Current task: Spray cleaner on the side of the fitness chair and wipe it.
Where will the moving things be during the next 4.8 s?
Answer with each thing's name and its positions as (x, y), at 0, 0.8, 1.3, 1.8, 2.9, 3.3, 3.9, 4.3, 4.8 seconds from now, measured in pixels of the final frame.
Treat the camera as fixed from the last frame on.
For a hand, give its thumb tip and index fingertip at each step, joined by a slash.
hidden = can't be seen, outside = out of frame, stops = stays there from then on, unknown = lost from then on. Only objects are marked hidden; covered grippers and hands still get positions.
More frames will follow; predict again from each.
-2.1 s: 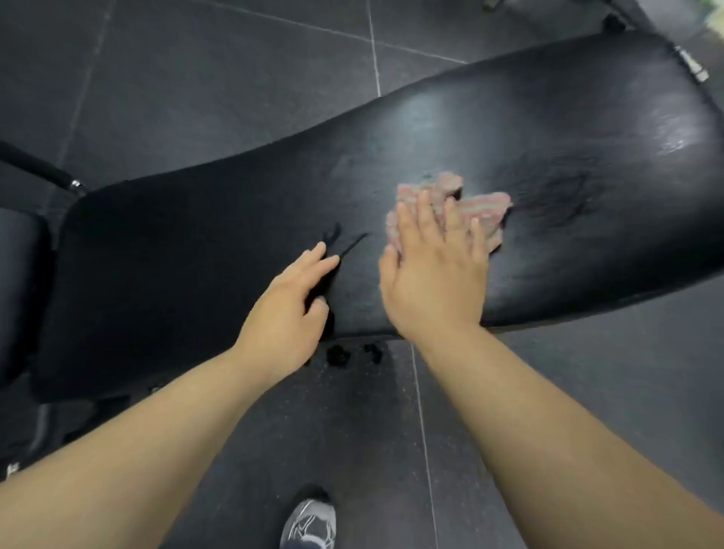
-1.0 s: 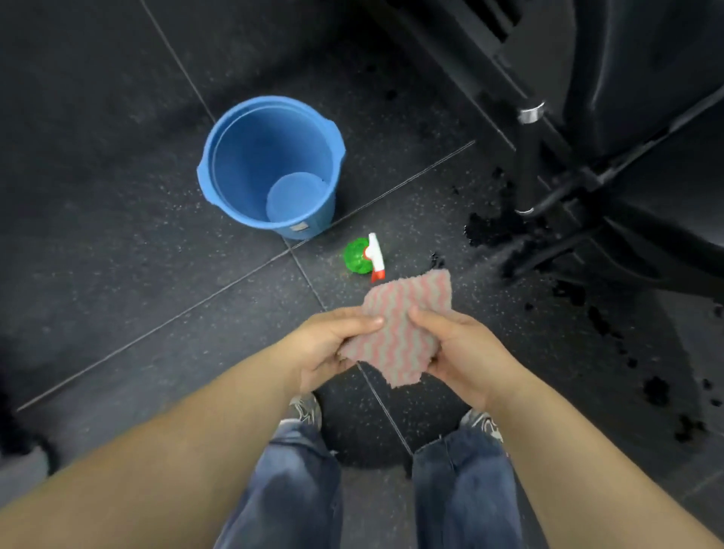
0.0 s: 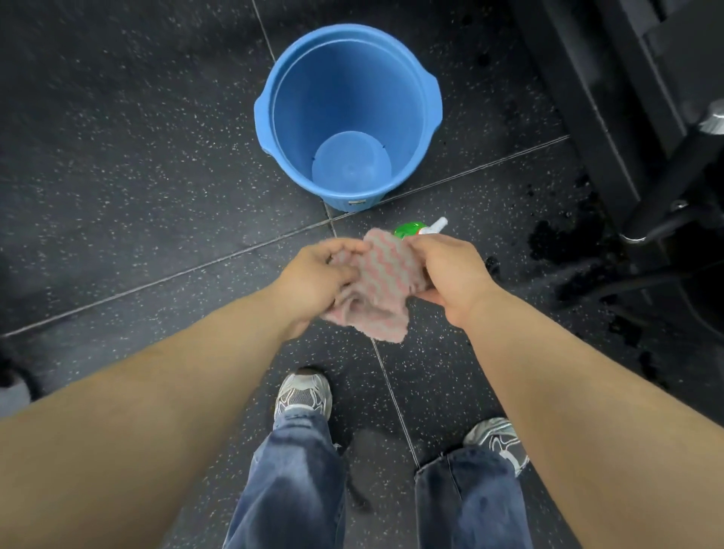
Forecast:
pink striped cleaning cloth: (377, 283) (424, 270) (721, 396) hidden (709, 339) outside outside outside (699, 484)
green spray bottle: (413, 232) (451, 296) (674, 449) outside outside outside outside outside (657, 517)
left hand: (354, 277)/(370, 246) (440, 337)/(450, 261) outside/(677, 426) outside (705, 339)/(722, 344) outside outside outside (708, 477)/outside
right hand: (411, 247)/(403, 239) (480, 274)/(485, 295) outside outside outside outside outside outside (688, 504)/(689, 514)

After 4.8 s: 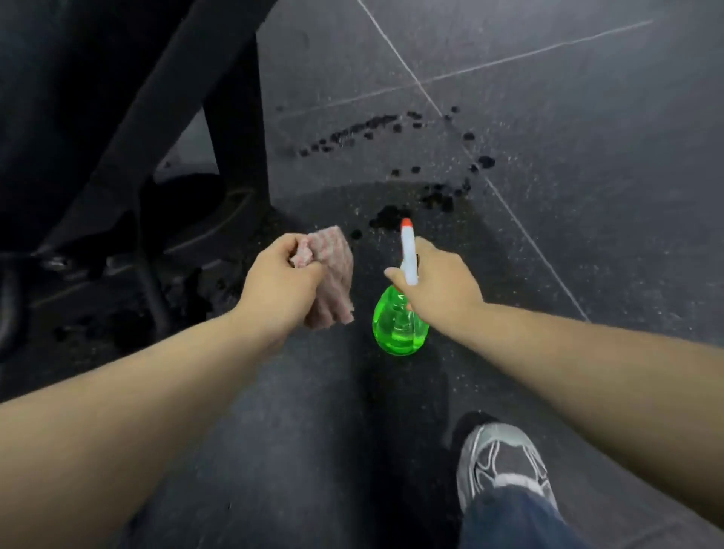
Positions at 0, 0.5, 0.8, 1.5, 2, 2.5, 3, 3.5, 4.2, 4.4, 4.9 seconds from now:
pink striped cleaning cloth: (327, 275) (367, 270) (487, 63) hidden hidden hidden outside hidden hidden hidden hidden
green spray bottle: (400, 309) (399, 346) (399, 346) hidden hidden hidden hidden hidden hidden hidden hidden
left hand: (313, 268)/(326, 250) (355, 266)/(360, 254) (501, 24)/outside unknown
right hand: (388, 265)/(408, 257) (428, 357)/(411, 290) (511, 60)/(490, 32) unknown

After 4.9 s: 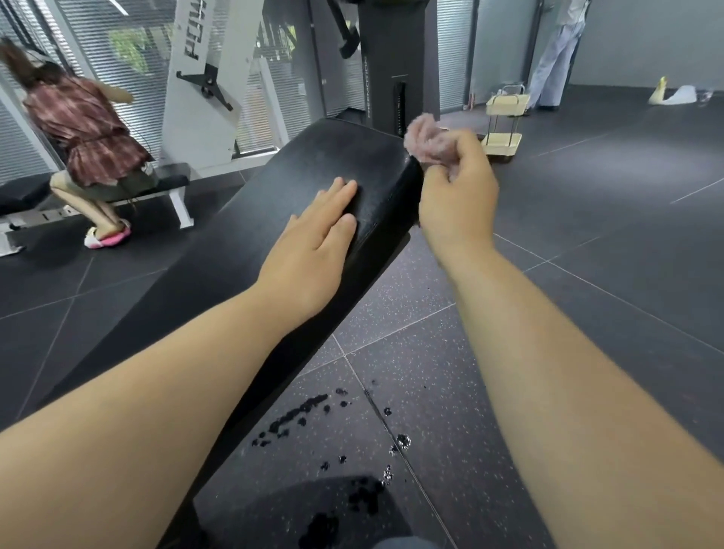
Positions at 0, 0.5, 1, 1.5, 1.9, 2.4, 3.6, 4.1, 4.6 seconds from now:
pink striped cleaning cloth: (430, 141) (443, 156) (440, 147) (430, 141) (426, 190) (442, 193) (378, 263) (366, 256) (416, 294)
left hand: (344, 213)/(352, 177) (340, 208)/(353, 177) (336, 211)/(353, 178) (333, 213)/(353, 179) (333, 212)/(352, 180) (329, 213)/(349, 180) (277, 292)/(308, 257) (238, 328)/(260, 295) (237, 338)/(259, 297)
right hand: (436, 181)/(424, 157) (463, 167)/(453, 137) (443, 146)/(435, 131) (424, 146)/(412, 131) (437, 222)/(408, 193) (429, 211)/(425, 187) (372, 297)/(360, 280) (361, 293)/(351, 264) (417, 298)/(410, 287)

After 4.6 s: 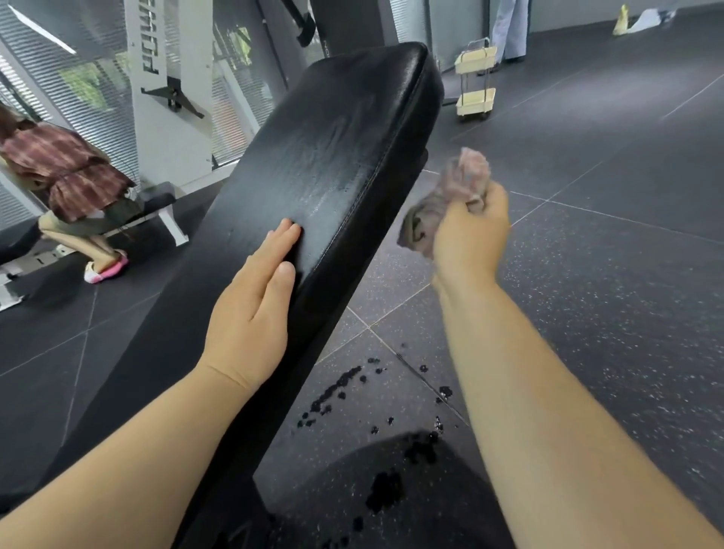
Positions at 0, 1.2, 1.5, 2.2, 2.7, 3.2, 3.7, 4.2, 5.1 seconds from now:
pink striped cleaning cloth: (450, 198) (421, 227) (350, 309) (313, 377) (267, 413) (281, 377) (282, 399) (274, 419) (251, 372)
left hand: (284, 265)/(297, 222) (289, 268)/(295, 222) (295, 270)/(303, 223) (260, 300)/(273, 259) (215, 333)/(246, 297) (221, 352)/(244, 293) (220, 345)/(242, 297) (215, 344)/(239, 297) (148, 488)/(164, 434)
right hand: (451, 205)/(444, 190) (412, 229)/(416, 210) (339, 320)/(332, 312) (331, 364)/(330, 369) (279, 428)/(264, 430) (292, 395)/(270, 377) (298, 404)/(279, 400) (277, 432)/(263, 435) (269, 399)/(252, 381)

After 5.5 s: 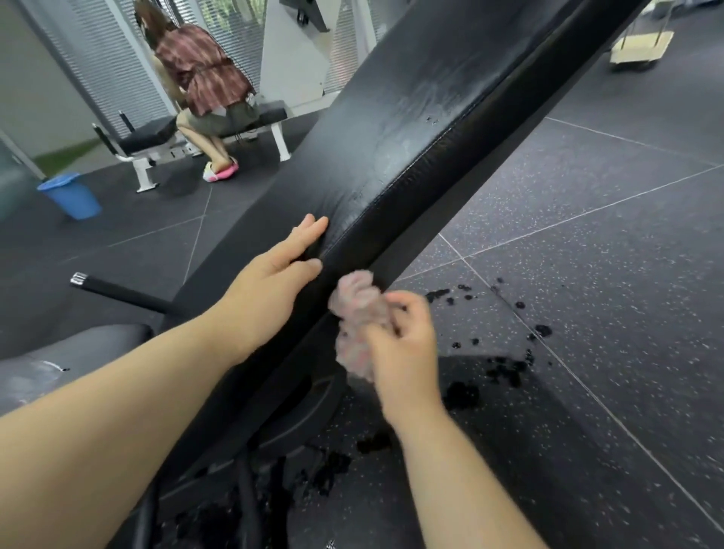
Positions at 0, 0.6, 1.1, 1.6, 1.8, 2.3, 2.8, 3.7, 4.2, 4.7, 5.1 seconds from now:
pink striped cleaning cloth: (359, 321) (427, 193) (413, 193) (400, 222) (383, 223) (385, 221) (352, 276) (219, 408) (257, 380) (262, 356) (145, 472)
left hand: (316, 260)/(331, 208) (411, 244)/(422, 229) (401, 223)/(421, 216) (392, 254)/(412, 233) (370, 258)/(399, 239) (376, 252)/(391, 237) (346, 306)/(364, 289) (224, 435)/(229, 423) (247, 407)/(262, 386) (259, 390)/(280, 367) (140, 493)/(156, 480)
right hand: (359, 325)/(366, 305) (456, 255)/(426, 246) (433, 243)/(405, 232) (444, 248)/(404, 234) (442, 250)/(398, 235) (409, 278)/(373, 266) (384, 311)/(343, 306) (370, 320)/(339, 324) (350, 345)/(311, 348) (331, 361)/(291, 359) (303, 379)/(291, 389)

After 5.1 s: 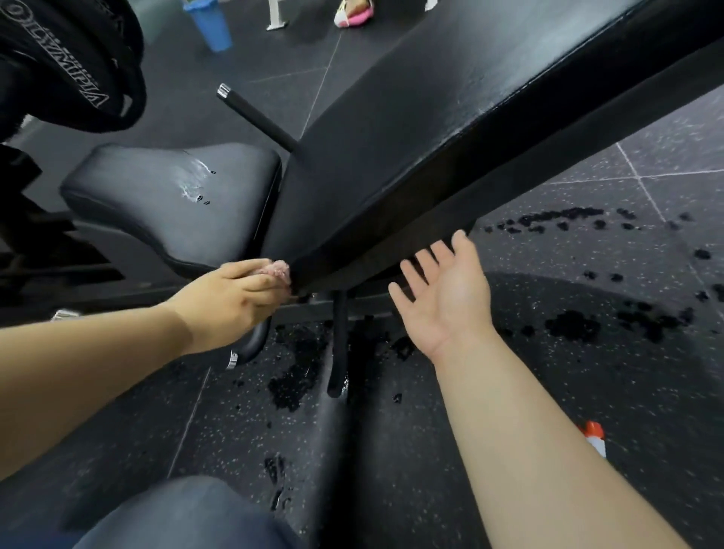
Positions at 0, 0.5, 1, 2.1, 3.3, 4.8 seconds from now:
pink striped cleaning cloth: (276, 275) (271, 278) (282, 272) (266, 281) (300, 296) (387, 242)
left hand: (273, 289)/(282, 286) (276, 271)/(287, 260) (274, 277)/(281, 263) (253, 271)/(259, 258) (280, 294)/(311, 293) (378, 247)/(394, 225)
right hand: (449, 235)/(422, 247) (329, 204)/(321, 197) (324, 209)/(305, 202) (300, 259)/(286, 215) (299, 233)/(295, 216) (353, 166)/(382, 175)

